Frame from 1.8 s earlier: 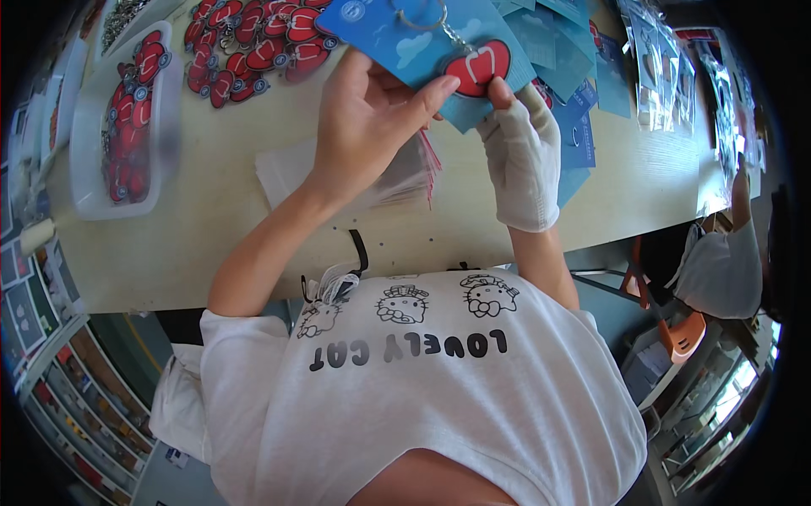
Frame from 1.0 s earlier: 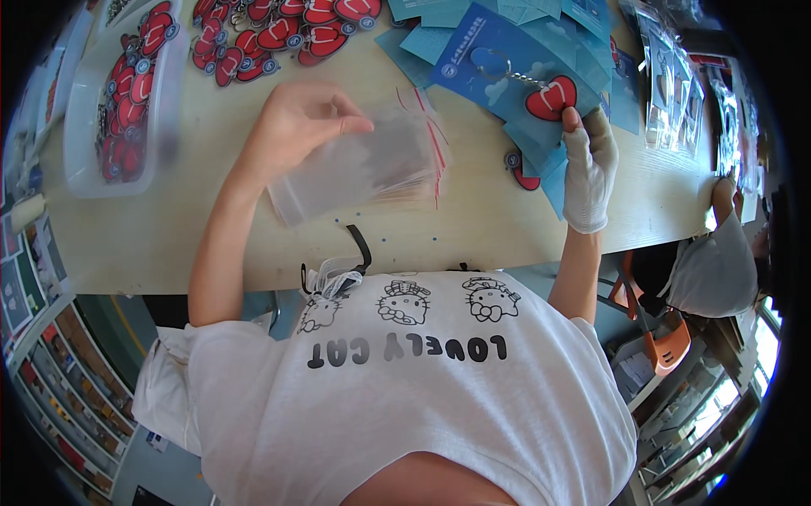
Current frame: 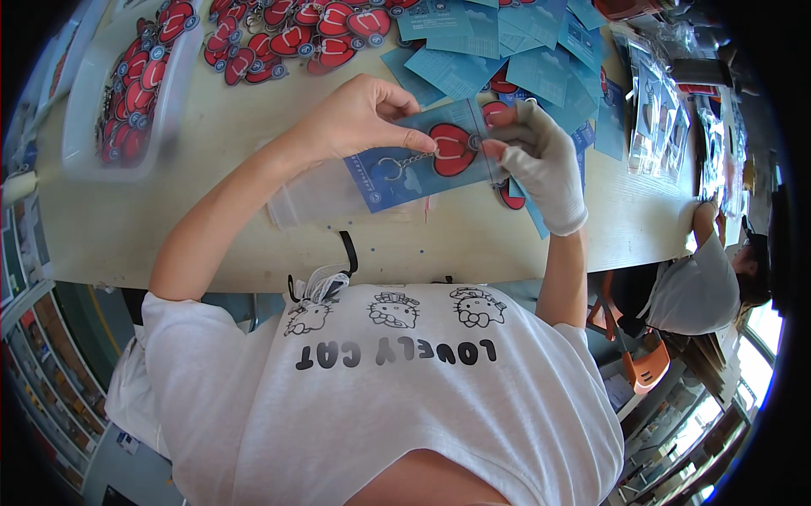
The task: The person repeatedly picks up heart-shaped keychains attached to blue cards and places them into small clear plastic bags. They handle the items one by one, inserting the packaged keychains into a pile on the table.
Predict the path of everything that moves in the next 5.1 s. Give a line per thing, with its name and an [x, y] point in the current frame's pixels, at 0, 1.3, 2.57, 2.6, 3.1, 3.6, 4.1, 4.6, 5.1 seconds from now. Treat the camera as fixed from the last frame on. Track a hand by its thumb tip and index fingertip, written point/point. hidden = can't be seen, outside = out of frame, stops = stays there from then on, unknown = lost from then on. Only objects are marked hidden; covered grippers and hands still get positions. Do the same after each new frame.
blue card with red heart keychain: [421, 156] [660, 138] [673, 135] [673, 135] hidden hidden hidden hidden hidden
clear plastic bag with red strip: [428, 153] [659, 142] [671, 142] [671, 142] hidden hidden hidden hidden hidden
blue card with red heart keychain: hidden [591, 169] [582, 161] [573, 152] [494, 74] [511, 89] [502, 112] [489, 90] [496, 99]
clear plastic bag with red strip: hidden hidden hidden hidden [365, 162] [354, 155] [350, 160] [345, 149] [360, 141]
left hand: [425, 153]/[422, 140] [578, 100]/[586, 67] [553, 176]/[549, 155] [551, 177]/[549, 159] [448, 118]/[435, 80] [363, 146]/[352, 133] [346, 131]/[359, 109] [342, 108]/[341, 112] [368, 106]/[359, 108]
right hand: [503, 143]/[494, 122] [665, 183]/[662, 170] [620, 156]/[610, 136] [620, 151]/[608, 128] [546, 122]/[524, 122] [538, 131]/[531, 124] [544, 144]/[555, 118] [532, 123]/[534, 99] [552, 114]/[544, 96]

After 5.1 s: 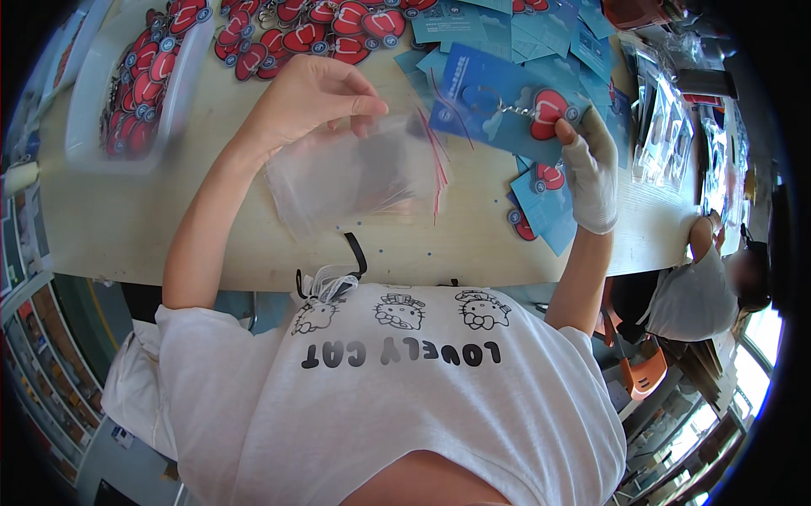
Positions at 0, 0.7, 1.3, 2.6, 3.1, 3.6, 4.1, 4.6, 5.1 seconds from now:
blue card with red heart keychain: [509, 106] [524, 117] [464, 141] [636, 136] [663, 154] hidden hidden hidden hidden
clear plastic bag with red strip: [374, 142] [384, 135] [413, 151] [638, 140] [660, 159] hidden hidden hidden hidden
blue card with red heart keychain: [545, 195] [545, 195] [545, 195] [545, 195] [545, 195] [578, 180] [480, 75] [529, 95] [506, 118]
clear plastic bag with red strip: hidden hidden hidden hidden hidden hidden [377, 172] [362, 160] [353, 152]
left hand: [382, 108]/[373, 109] [398, 109]/[388, 108] [417, 162]/[412, 152] [555, 82]/[550, 59] [503, 203]/[530, 179] [565, 212]/[576, 175] [517, 118]/[501, 76] [369, 157]/[364, 112] [366, 130]/[356, 102]
right hand: [563, 123]/[555, 104] [574, 132]/[571, 99] [525, 145]/[510, 99] [662, 191]/[655, 182] [596, 189]/[600, 178] [620, 190]/[627, 165] [550, 127]/[518, 111] [567, 152]/[576, 130] [562, 146]/[562, 111]

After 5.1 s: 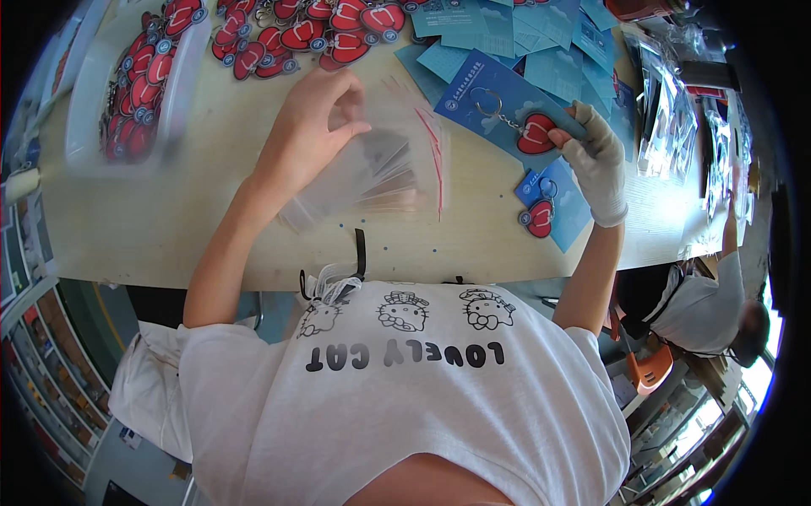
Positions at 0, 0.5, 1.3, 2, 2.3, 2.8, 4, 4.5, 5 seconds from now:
blue card with red heart keychain: [509, 111] [495, 94] [514, 135] [455, 139] [422, 167] [472, 154] hidden hidden hidden
clear plastic bag with red strip: [355, 149] [362, 144] [378, 157] [441, 144] [422, 168] [494, 156] hidden hidden hidden
blue card with red heart keychain: [554, 202] [554, 202] [554, 202] [554, 202] [554, 202] [554, 202] [574, 143] [498, 27] [476, 23]
left hand: [368, 126]/[357, 98] [387, 131]/[375, 124] [423, 134]/[411, 124] [443, 140]/[435, 127] [482, 152]/[481, 126] [554, 143]/[568, 95] [574, 139]/[565, 128] [509, 1]/[494, 13] [436, 3]/[450, 16]
right hand: [567, 140]/[566, 104] [561, 94]/[545, 56] [567, 115]/[545, 86] [537, 123]/[522, 100] [508, 145]/[494, 133] [549, 156]/[543, 130] [602, 158]/[596, 136] [477, 99]/[523, 78] [515, 121]/[529, 115]

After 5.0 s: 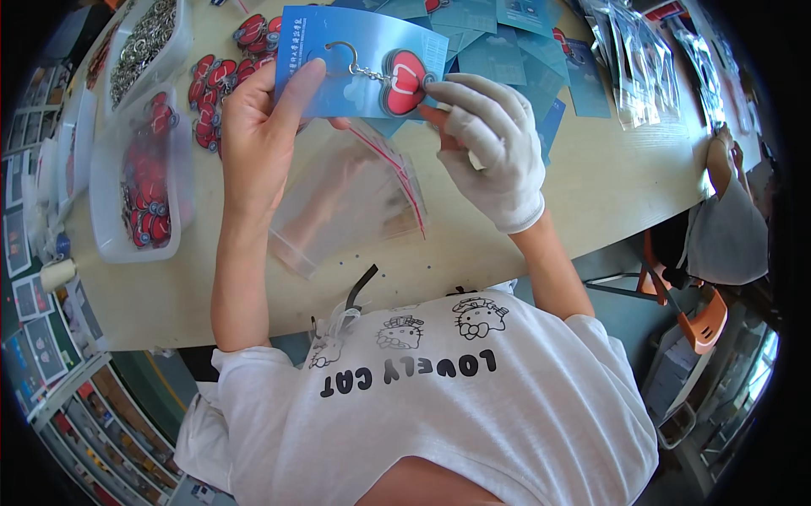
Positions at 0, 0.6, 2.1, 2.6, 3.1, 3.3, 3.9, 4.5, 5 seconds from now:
blue card with red heart keychain: [361, 63] [440, 78] [436, 111] [436, 146] [400, 176] [395, 188] [404, 206] [429, 203] [637, 55]
clear plastic bag with red strip: [348, 196] [341, 195] [331, 194] [341, 202] [399, 176] [397, 185] [410, 203] [442, 200] [639, 66]
left hand: [317, 67]/[338, 68] [341, 180]/[313, 153] [331, 176]/[333, 169] [360, 173]/[360, 173] [391, 168]/[388, 161] [404, 174]/[402, 165] [446, 177]/[447, 146] [489, 167]/[487, 130] [472, 130]/[470, 119]
right hand: [449, 127]/[450, 120] [493, 95]/[488, 92] [477, 108]/[469, 87] [482, 132]/[461, 105] [481, 140]/[466, 120] [480, 149]/[456, 132] [464, 177]/[460, 161] [512, 195]/[496, 173] [566, 99]/[566, 100]

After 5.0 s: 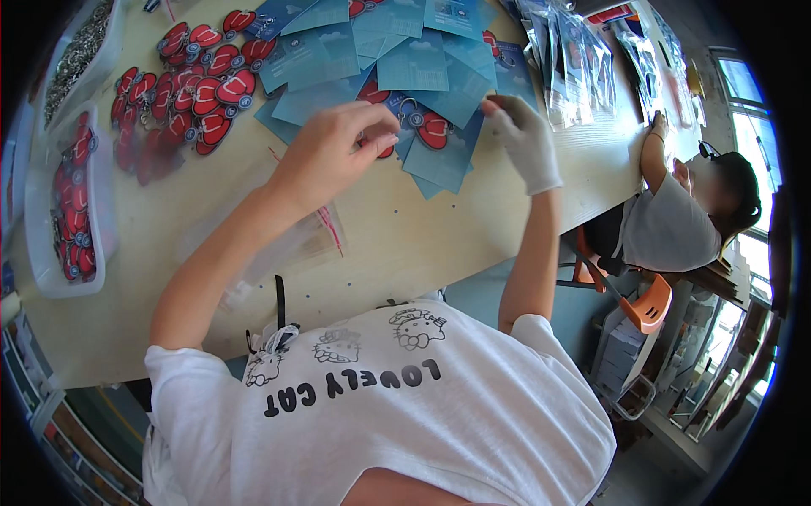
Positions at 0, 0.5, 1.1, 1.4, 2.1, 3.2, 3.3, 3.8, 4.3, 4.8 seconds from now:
blue card with red heart keychain: [471, 124] [484, 121] [419, 81] [369, 83] [327, 87] [356, 97] [340, 97] [347, 127] [334, 166] [351, 123]
clear plastic bag with red strip: hidden hidden hidden hidden hidden [220, 222] [222, 221] [209, 200] [160, 199] [212, 221]
left hand: [391, 140]/[390, 129] [389, 112]/[394, 102] [349, 57]/[401, 104] [351, 81]/[369, 94] [283, 93]/[324, 83] [224, 194]/[228, 182] [223, 192]/[230, 182] [218, 191]/[221, 156] [187, 213]/[174, 212] [284, 195]/[274, 182]
right hand: [495, 104]/[495, 105] [520, 153]/[523, 132] [462, 128]/[456, 100] [423, 134]/[440, 106] [403, 138]/[408, 115] [419, 119]/[420, 95] [404, 113]/[403, 92] [409, 133]/[408, 107] [388, 168]/[390, 146] [425, 127]/[418, 104]

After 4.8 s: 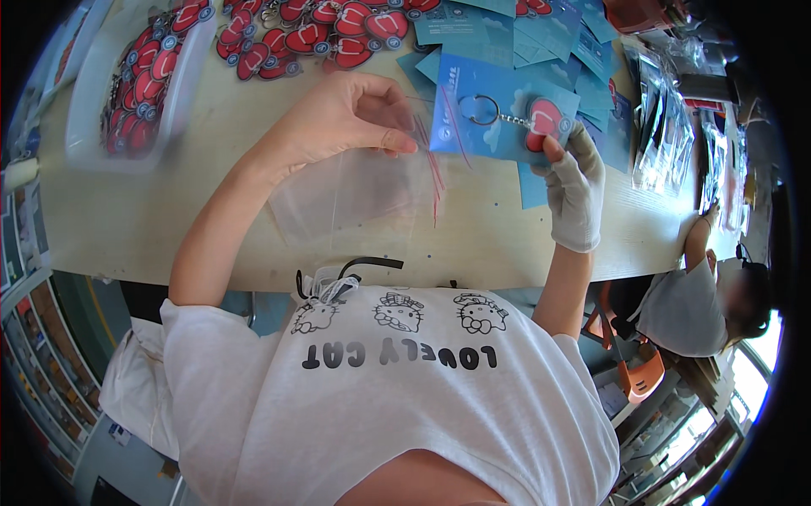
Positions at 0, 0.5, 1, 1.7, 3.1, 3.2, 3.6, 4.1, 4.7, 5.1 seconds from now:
blue card with red heart keychain: [503, 110] [496, 147] [454, 151] [459, 178] [674, 120] stops
clear plastic bag with red strip: [378, 139] [398, 163] [451, 153] [467, 178] [673, 127] stops
blue card with red heart keychain: hidden hidden hidden [537, 131] [519, 116] [519, 100] [501, 84] [491, 71] [518, 89] [545, 79]
left hand: [414, 148]/[405, 131] [435, 149]/[434, 135] [451, 148]/[447, 133] [509, 164]/[505, 141] [515, 46]/[540, 73] [495, 27]/[533, 55] [463, 15]/[517, 31] [476, 97]/[453, 48] [366, 148]/[350, 95] [358, 125]/[355, 120]
right hand: [554, 142]/[550, 119] [551, 166]/[544, 138] [538, 150]/[530, 122] [527, 198]/[519, 182] [570, 157]/[580, 134] [570, 151]/[583, 138] [519, 142]/[540, 124] [522, 130]/[514, 119] [548, 144]/[545, 125] [576, 127]/[568, 110]

